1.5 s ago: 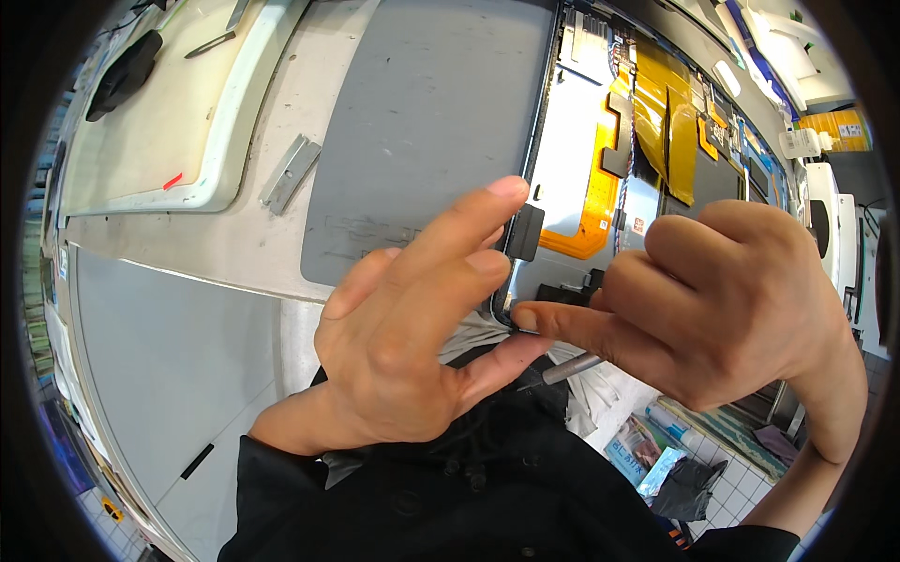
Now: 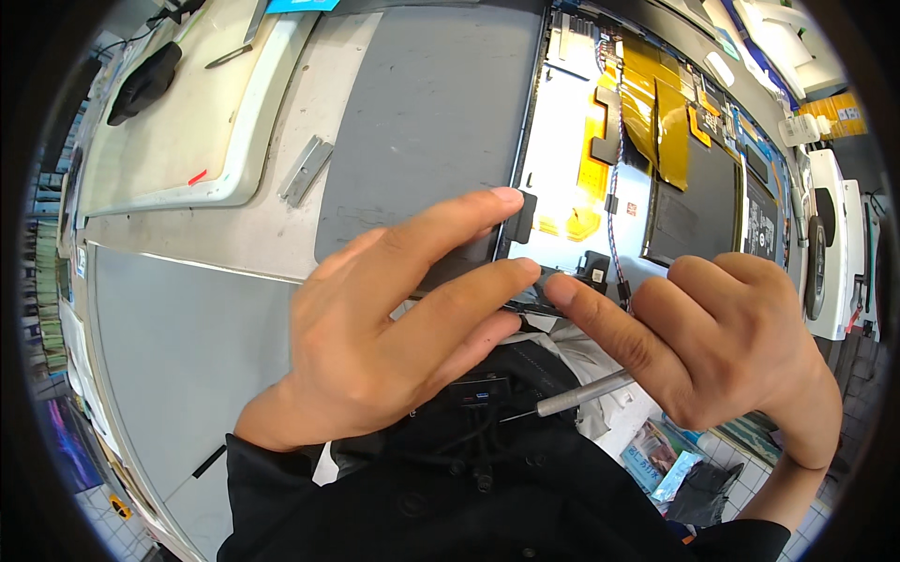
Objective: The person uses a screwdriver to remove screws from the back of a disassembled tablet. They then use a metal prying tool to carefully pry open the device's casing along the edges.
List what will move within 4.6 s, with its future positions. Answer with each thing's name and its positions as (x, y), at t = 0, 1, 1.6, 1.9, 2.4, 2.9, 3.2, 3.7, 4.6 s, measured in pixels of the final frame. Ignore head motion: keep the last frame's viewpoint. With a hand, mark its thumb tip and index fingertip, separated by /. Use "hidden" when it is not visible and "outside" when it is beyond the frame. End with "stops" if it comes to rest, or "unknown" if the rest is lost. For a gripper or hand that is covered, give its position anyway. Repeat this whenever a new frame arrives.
silver craft knife (prying tool): (616, 381) (669, 438) (699, 433) (695, 444) (659, 404) (666, 404) (706, 416) (690, 347) (679, 348)
left hand: (496, 332)/(513, 268) (489, 296)/(488, 276) (545, 374)/(542, 363) (592, 346)/(592, 340) (548, 384)/(572, 371) (542, 384)/(567, 376) (482, 452)/(491, 442) (583, 375)/(552, 181) (571, 343)/(557, 173)
right hand: (648, 335)/(575, 288) (686, 392)/(668, 380) (694, 412)/(694, 387) (692, 426)/(690, 398) (670, 375)/(667, 327) (657, 369)/(680, 347) (696, 416)/(714, 381) (704, 366)/(696, 340) (687, 377)/(681, 340)

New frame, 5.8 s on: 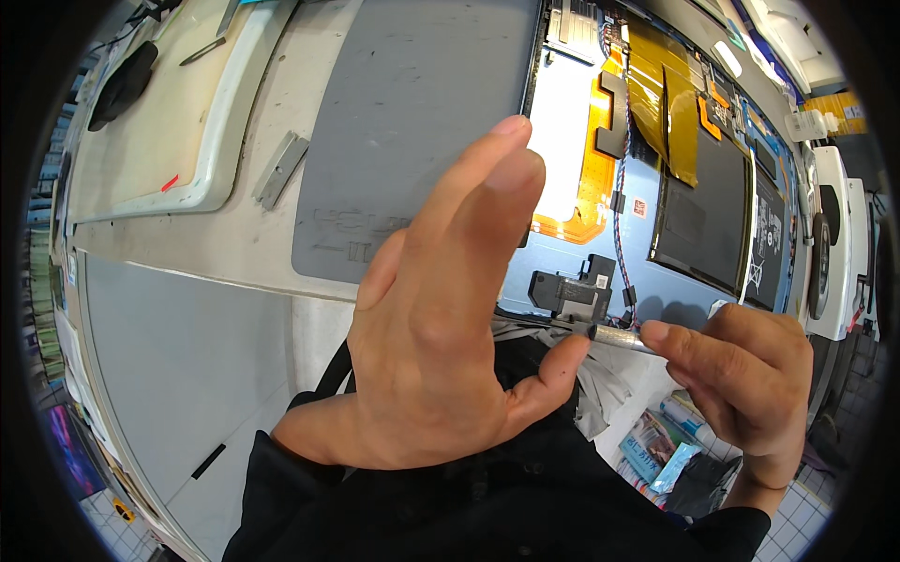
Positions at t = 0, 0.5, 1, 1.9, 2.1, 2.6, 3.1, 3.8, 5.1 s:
silver craft knife (prying tool): (658, 347) (644, 343) (626, 341) (619, 360) (625, 362) (619, 355) (614, 351) (666, 404) (618, 425)
left hand: (545, 346)/(523, 136) (534, 341)/(509, 106) (518, 344)/(460, 96) (513, 345)/(462, 107) (518, 347)/(473, 107) (512, 352)/(481, 115) (513, 345)/(478, 119) (458, 318)/(498, 303) (517, 438)/(507, 424)
right hand: (671, 383)/(659, 341) (666, 381)/(649, 341) (651, 375)/(629, 336) (641, 389)/(622, 343) (649, 395)/(632, 346) (641, 395)/(620, 343) (636, 386)/(621, 335) (662, 428)/(669, 389) (640, 441)/(619, 424)

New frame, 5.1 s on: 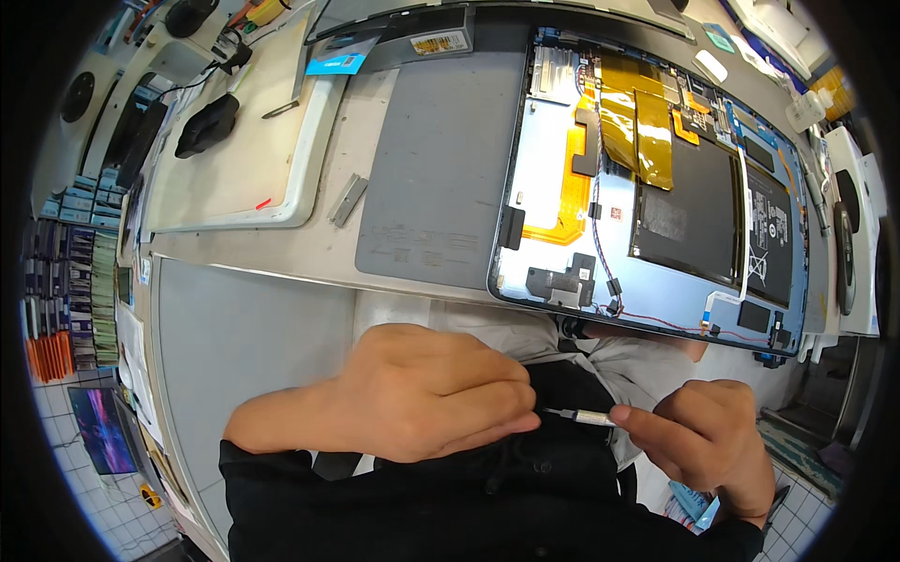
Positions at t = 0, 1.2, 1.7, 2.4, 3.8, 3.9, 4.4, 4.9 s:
opened blue tablet chassis: (661, 197) (661, 197) (661, 197) (671, 197) (650, 216) (654, 215) (652, 204) (661, 195)
silver craft knife (prying tool): (629, 423) (795, 249) (690, 57) hidden (752, 329) (759, 304) (750, 306) (667, 442)
left hand: (526, 422)/(516, 406) (325, 346)/(323, 335) (369, 242)/(405, 241) (653, 152)/(658, 99) (633, 126)/(599, 80) (610, 139)/(585, 85) (618, 413)/(677, 333) (590, 476)/(622, 442)
right hand: (654, 443)/(626, 418) (777, 256)/(794, 234) (674, 81)/(670, 51) (681, 366)/(695, 308) (738, 317)/(712, 346) (740, 307)/(717, 339) (733, 311)/(719, 338) (661, 443)/(678, 424)

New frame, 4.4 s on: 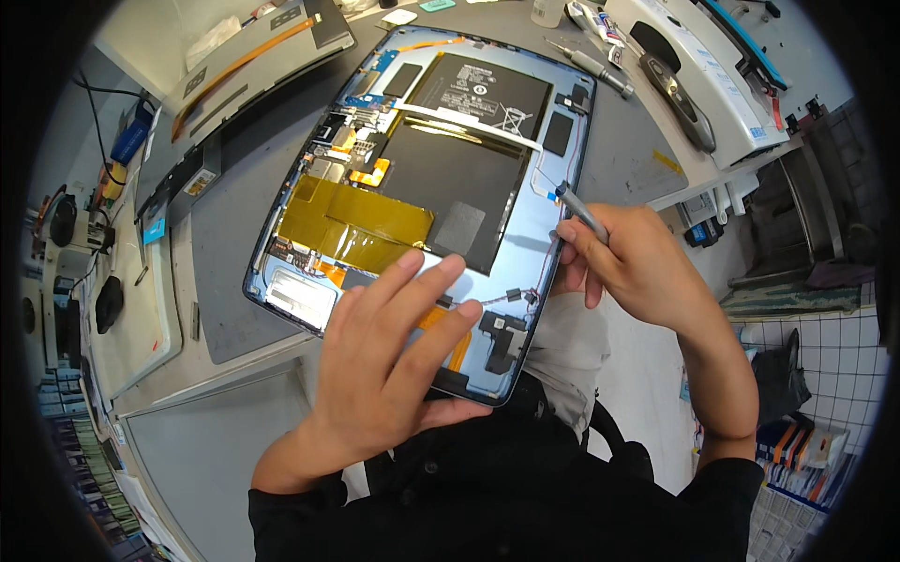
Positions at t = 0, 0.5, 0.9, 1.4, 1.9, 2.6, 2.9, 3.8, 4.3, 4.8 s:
opened blue tablet chassis: (439, 197) (447, 183) (447, 183) (447, 183) (447, 183) (447, 183) (447, 183) (439, 191) (415, 205) (408, 204)
silver craft knife (prying tool): (593, 225) (572, 398) (574, 419) (566, 379) (542, 366) (666, 265) (615, 346) (565, 409) (551, 405) (571, 283)
left hand: (491, 398)/(478, 306) (500, 463)/(495, 425) (479, 453)/(479, 437) (400, 447)/(374, 444) (382, 422)/(368, 414) (296, 400)/(298, 389) (305, 408)/(302, 382) (413, 403)/(453, 386) (383, 399)/(427, 401) (368, 400)/(416, 398)
right hand: (573, 241)/(579, 273) (569, 402)/(573, 376) (589, 414)/(564, 387) (584, 344)/(547, 336) (573, 334)/(565, 319) (657, 284)/(661, 263) (609, 343)/(608, 317) (591, 358)/(572, 346) (574, 342)/(553, 320) (578, 284)/(555, 265)

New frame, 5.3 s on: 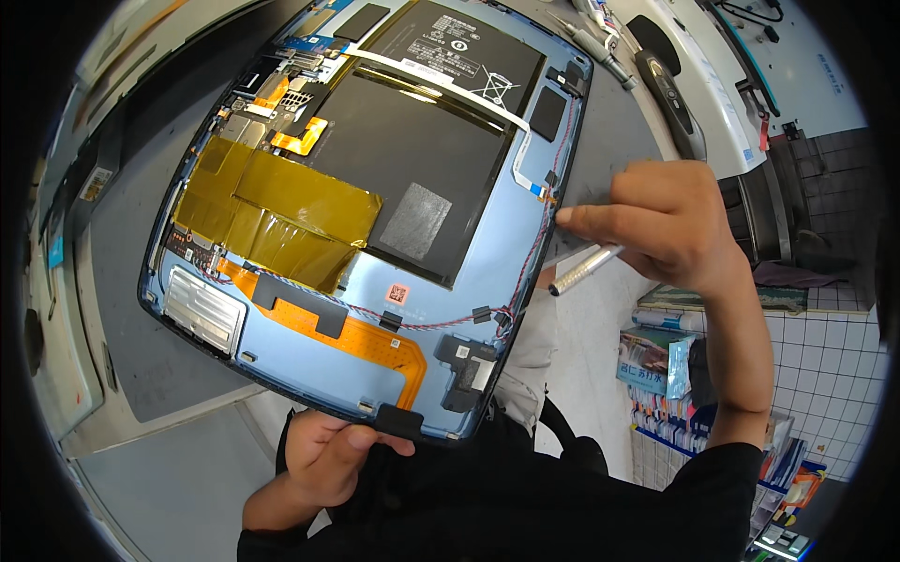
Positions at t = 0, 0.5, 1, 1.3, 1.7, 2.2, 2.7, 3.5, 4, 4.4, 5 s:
opened blue tablet chassis: (384, 192) (437, 187) (432, 185) (433, 185) (429, 185) (424, 187) (423, 186) (450, 139) (463, 136) (463, 137) (454, 136)
silver craft knife (prying tool): (595, 261) (652, 269) (641, 268) (639, 293) (645, 250) (636, 261) (662, 250) (637, 358) (643, 349) (602, 424) (548, 378)
left hand: (375, 434)/(423, 417) (411, 442)/(450, 410) (410, 442)/(447, 410) (406, 447)/(447, 412) (406, 446)/(444, 410) (400, 453)/(439, 412) (402, 445)/(442, 406) (536, 406)/(561, 359) (533, 405)/(565, 365) (526, 409)/(552, 374) (514, 403)/(527, 371)
right hand: (612, 239)/(600, 219) (631, 250)/(664, 244) (616, 238)/(610, 214) (627, 258)/(614, 237) (631, 220)/(620, 198) (630, 231)/(612, 205) (631, 235)/(660, 212) (646, 376)/(642, 348) (666, 365)/(651, 341) (591, 389)/(580, 366) (580, 378)/(579, 357)

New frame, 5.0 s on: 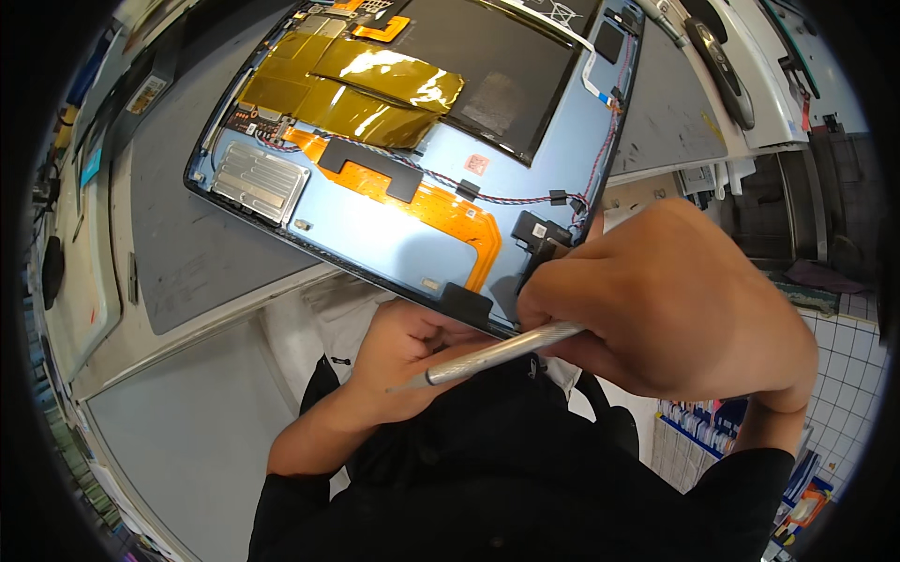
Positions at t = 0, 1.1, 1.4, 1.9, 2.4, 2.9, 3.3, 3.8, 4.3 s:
opened blue tablet chassis: (456, 86) (427, 94) (429, 88) (440, 85) (442, 92) (445, 96) (443, 100) (446, 119) (469, 51)
silver craft knife (prying tool): (534, 340) (617, 337) (614, 333) (622, 362) (617, 353) (626, 351) (619, 358) (604, 366) (635, 337)
left hand: (499, 365)/(516, 331) (475, 377)/(509, 339) (476, 371)/(505, 336) (489, 370)/(526, 327) (508, 360)/(514, 363) (504, 363)/(516, 359) (500, 369)/(530, 333) (509, 369)/(520, 363) (539, 342)/(566, 310)
right hand: (573, 346)/(570, 319) (641, 358)/(624, 334) (632, 359)/(618, 336) (638, 385)/(610, 350) (625, 377)/(604, 346) (637, 373)/(614, 345) (626, 378)/(603, 352) (613, 382)/(592, 355) (651, 365)/(629, 328)

